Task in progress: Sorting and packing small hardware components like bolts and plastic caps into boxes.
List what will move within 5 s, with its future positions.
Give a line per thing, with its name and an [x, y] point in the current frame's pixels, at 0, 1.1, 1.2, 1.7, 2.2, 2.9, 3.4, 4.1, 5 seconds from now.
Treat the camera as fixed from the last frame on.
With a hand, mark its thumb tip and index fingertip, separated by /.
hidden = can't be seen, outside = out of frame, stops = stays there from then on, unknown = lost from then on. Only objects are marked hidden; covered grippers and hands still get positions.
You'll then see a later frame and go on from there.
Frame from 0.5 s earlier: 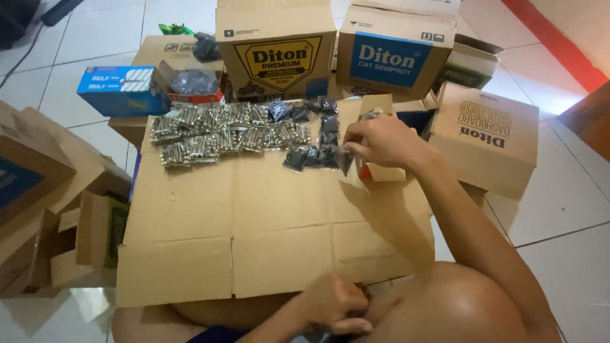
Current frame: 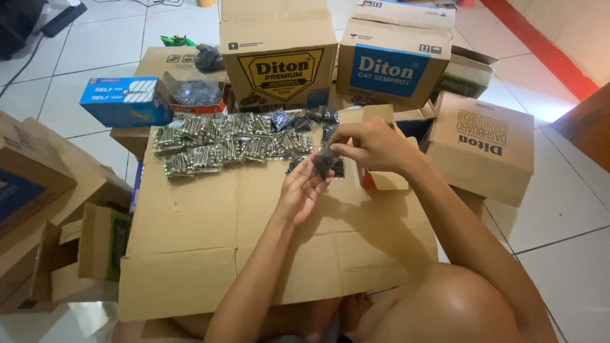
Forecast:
small clear bag of black parts: [325, 160] [243, 158] [246, 157] [252, 158] [327, 170] [328, 175] [280, 164] [235, 162] [238, 164]
left hand: [309, 165]/[316, 153] [238, 167]/[238, 158] [240, 167]/[240, 158] [246, 168]/[245, 159] [322, 182]/[320, 168] [322, 184]/[324, 172] [270, 172]/[273, 164] [229, 174]/[234, 168] [230, 175]/[235, 169]
right hand: [338, 148]/[334, 148] [375, 153]/[375, 153] [377, 153]/[376, 156] [374, 157]/[377, 154] [346, 152]/[342, 149] [342, 167]/[333, 163] [386, 151]/[382, 149] [381, 155]/[381, 159] [381, 154]/[382, 158]

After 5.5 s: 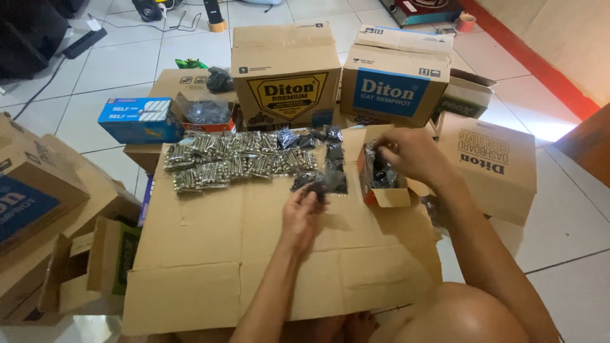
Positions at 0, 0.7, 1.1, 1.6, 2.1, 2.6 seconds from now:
small clear bag of black parts: [322, 185] [340, 190] [340, 193] [332, 189] [225, 184] [229, 188]
left hand: [313, 193]/[312, 185] [334, 200]/[333, 189] [334, 201]/[335, 188] [322, 199]/[324, 190] [219, 194]/[223, 190] [222, 198]/[227, 191]
right hand: [383, 151]/[379, 148] [367, 178]/[359, 176] [356, 189]/[347, 188] [365, 174]/[357, 164] [387, 176]/[388, 175] [384, 167]/[391, 173]

